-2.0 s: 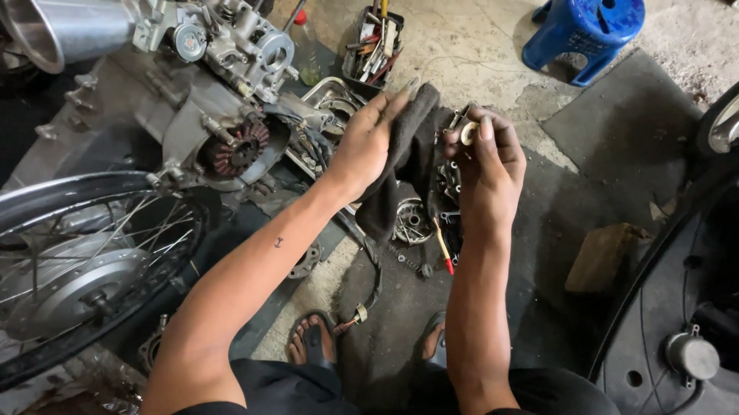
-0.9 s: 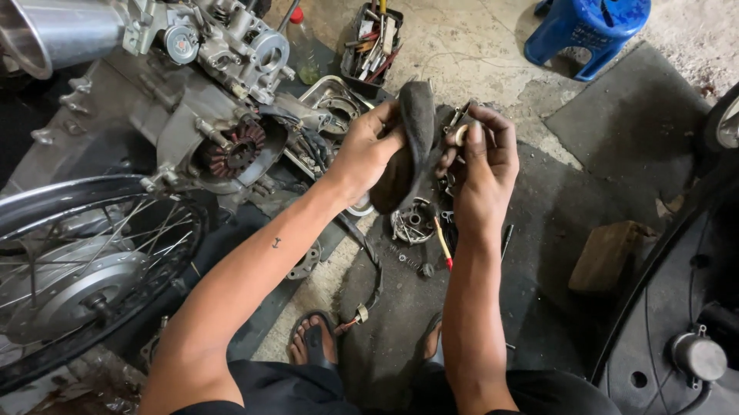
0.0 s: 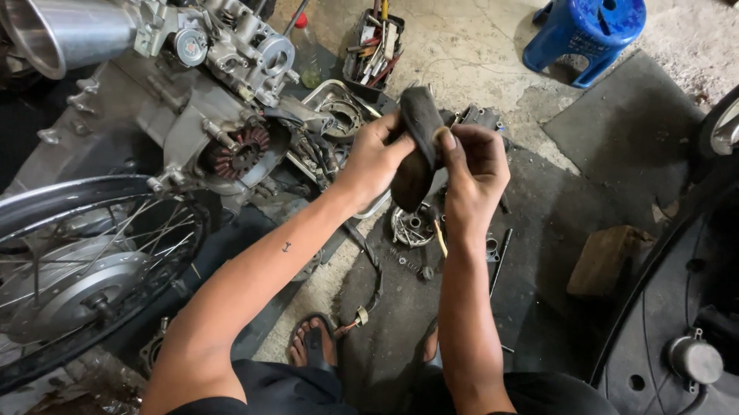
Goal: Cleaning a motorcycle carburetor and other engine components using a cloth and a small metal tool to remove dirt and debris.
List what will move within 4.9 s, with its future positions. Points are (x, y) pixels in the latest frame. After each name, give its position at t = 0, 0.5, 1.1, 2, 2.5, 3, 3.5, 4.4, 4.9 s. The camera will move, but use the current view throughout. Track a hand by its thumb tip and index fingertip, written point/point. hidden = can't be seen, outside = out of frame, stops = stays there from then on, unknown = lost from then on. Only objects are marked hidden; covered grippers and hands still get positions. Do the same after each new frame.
dark grey cleaning cloth: (418, 141) (423, 148) (430, 153) (423, 146) (421, 140) (422, 141) (412, 153) (420, 137) (419, 141)
small brass throttle slide: (441, 136) (435, 139) (428, 142) hidden hidden hidden hidden hidden hidden
left hand: (428, 130)/(431, 131) (427, 132)/(439, 133) (417, 127)/(426, 133) (419, 136)/(422, 135) (424, 139)/(422, 134) (419, 131)/(424, 129) (408, 122)/(415, 127) (419, 128)/(425, 128) (419, 131)/(423, 128)
right hand: (445, 133)/(455, 126) (440, 134)/(445, 129) (461, 132)/(448, 141) (440, 130)/(431, 133) (444, 125)/(429, 136) (441, 130)/(432, 134) (424, 135)/(421, 134) (437, 128)/(426, 131) (439, 128)/(429, 130)

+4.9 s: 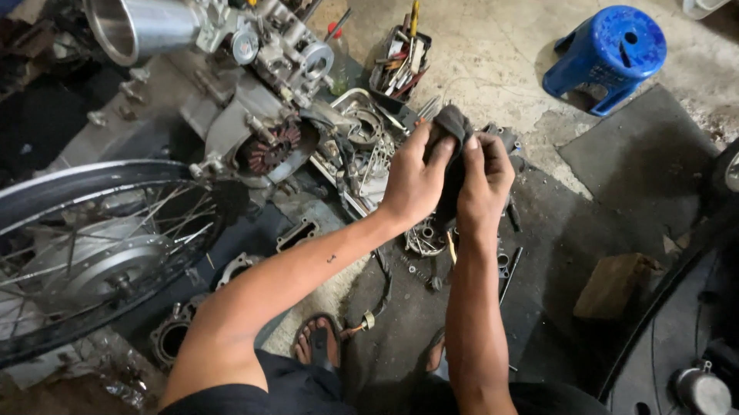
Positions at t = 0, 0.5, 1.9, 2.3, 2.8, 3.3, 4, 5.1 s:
dark grey cleaning cloth: (450, 150) (447, 153) (450, 148) (452, 143) (457, 142) (458, 143) (456, 152) (472, 162)
small brass throttle slide: hidden hidden hidden hidden hidden hidden (457, 138) (492, 165)
left hand: (453, 140)/(455, 137) (444, 136)/(448, 132) (450, 143)/(453, 140) (449, 135)/(451, 134) (460, 142)/(462, 134) (460, 145)/(461, 137) (448, 128)/(460, 130) (478, 146)/(493, 151)
right hand: (471, 139)/(461, 141) (463, 141)/(454, 144) (468, 143)/(455, 145) (465, 141)/(455, 142) (473, 139)/(460, 143) (477, 140)/(461, 147) (484, 132)/(472, 139) (501, 171)/(506, 163)

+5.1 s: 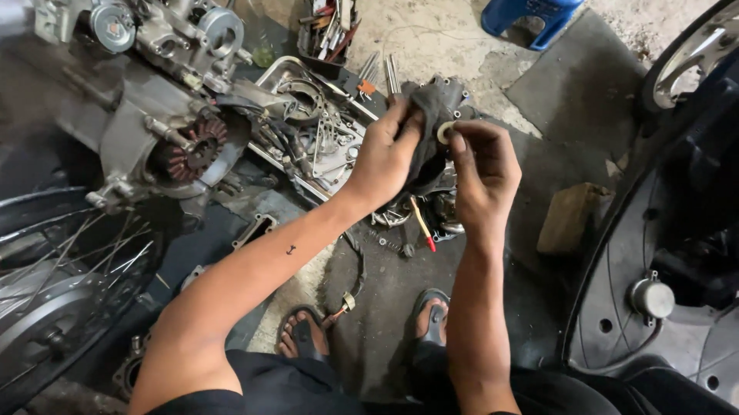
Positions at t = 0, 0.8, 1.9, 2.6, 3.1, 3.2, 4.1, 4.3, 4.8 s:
dark grey cleaning cloth: (425, 138) (438, 155) (268, 257) (261, 248) stops
small brass throttle slide: (446, 133) hidden (434, 161) (512, 197) (483, 221) (477, 215) (492, 197) (506, 189) (489, 174)
silver carburetor body: hidden hidden hidden (480, 210) (464, 211) (465, 207) (478, 192) (477, 183) (459, 165)
left hand: (428, 113)/(444, 115) (441, 136)/(455, 138) (285, 229)/(282, 233) (480, 201)/(473, 199) (466, 237)/(451, 194) (466, 236)/(453, 190) (491, 210)/(472, 170) (496, 207)/(470, 164) (471, 181)/(445, 135)
right hand: (456, 137)/(460, 128) (447, 155)/(457, 149) (437, 157)/(436, 161) (517, 192)/(513, 197) (488, 217)/(487, 219) (482, 212)/(480, 214) (502, 196)/(498, 196) (517, 187)/(511, 187) (501, 175)/(493, 172)

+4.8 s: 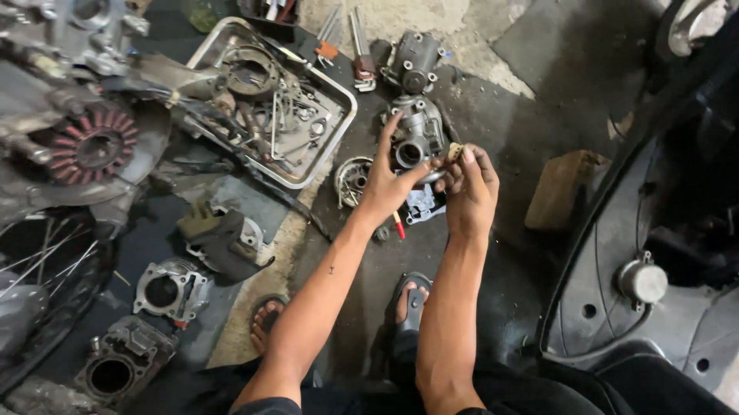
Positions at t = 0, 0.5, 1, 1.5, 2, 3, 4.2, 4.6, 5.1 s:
small brass throttle slide: (454, 152) (441, 152) (434, 157) (415, 163) (410, 158) (398, 147) (375, 151) (381, 147) hidden
silver carburetor body: (415, 144) (401, 139) (397, 139) (379, 133) (352, 125) (371, 134) stops
left hand: (429, 163)/(398, 107) (409, 164)/(403, 129) (400, 168)/(399, 130) (393, 146)/(370, 121) (360, 124)/(334, 109) (386, 143)/(366, 126) (394, 157)/(380, 130) (401, 157)/(380, 131) (396, 149)/(375, 130)
right hand: (467, 153)/(459, 149) (456, 152)/(445, 148) (449, 158)/(444, 154) (419, 163)/(416, 163) (373, 166)/(375, 161) (398, 155)/(407, 147) (378, 154)/(379, 152) (398, 144)/(395, 133) (409, 172)/(409, 170)

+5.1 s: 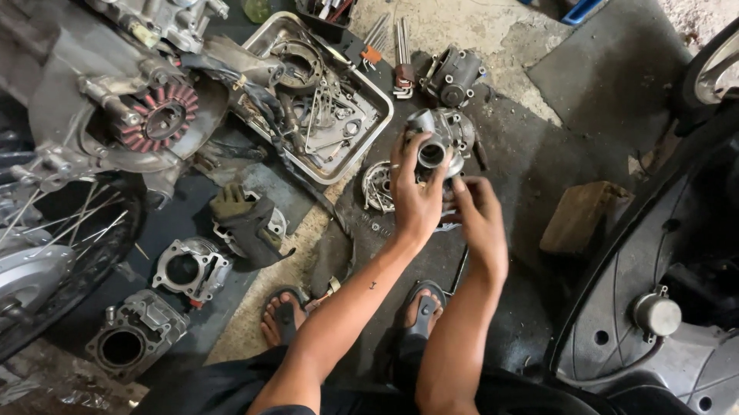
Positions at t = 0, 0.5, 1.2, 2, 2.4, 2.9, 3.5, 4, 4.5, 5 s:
small brass throttle slide: hidden hidden hidden hidden hidden (444, 168) (460, 180) (442, 178) (447, 181) hidden
silver carburetor body: (433, 144) (431, 133) (441, 148) (454, 154) (459, 157) (448, 165) (457, 172) (437, 171) stops
left hand: (451, 159)/(433, 138) (440, 160)/(438, 131) (453, 160)/(432, 130) (396, 137)/(420, 134) (417, 138)/(431, 117) (441, 148)/(446, 104) (437, 182)/(450, 139) (450, 196)/(443, 156) (449, 198)/(441, 159) (450, 197)/(447, 169)
right hand: (458, 183)/(454, 181) (441, 169)/(430, 162) (482, 162)/(447, 152) (448, 173)/(486, 151) (487, 173)/(470, 150) (461, 178)/(449, 160) (467, 175)/(436, 159) (465, 157)/(423, 155) (443, 199)/(453, 188) (466, 190)/(468, 186)

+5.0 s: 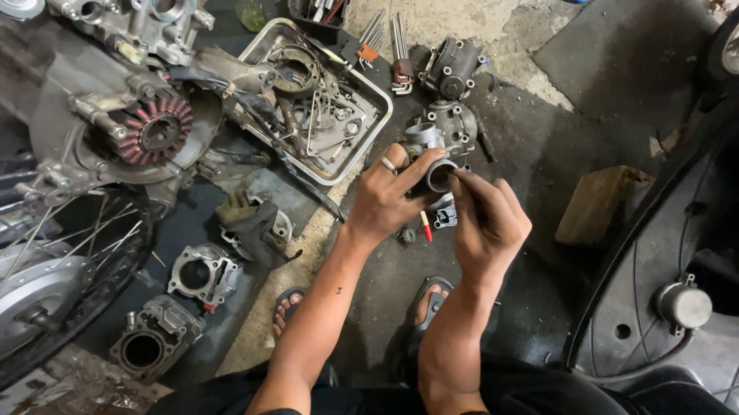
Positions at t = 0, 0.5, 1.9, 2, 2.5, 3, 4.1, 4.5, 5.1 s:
silver carburetor body: (431, 161) (431, 161) (434, 159) (433, 158) (432, 157) (432, 157) (410, 151) (388, 151) (390, 146)
left hand: (445, 188)/(438, 160) (442, 189)/(435, 160) (445, 184)/(442, 160) (446, 181)/(442, 158) (445, 179)/(443, 158) (446, 180)/(444, 156) (426, 150)/(403, 130) (409, 143)/(378, 128) (407, 144)/(384, 128)
right hand: (453, 179)/(454, 175) (451, 180)/(453, 179) (447, 177)/(448, 176) (447, 178)/(449, 177) (446, 176)/(450, 177) (450, 175)/(452, 176) (408, 207)/(402, 190) (372, 189)/(369, 191) (400, 182)/(398, 177)

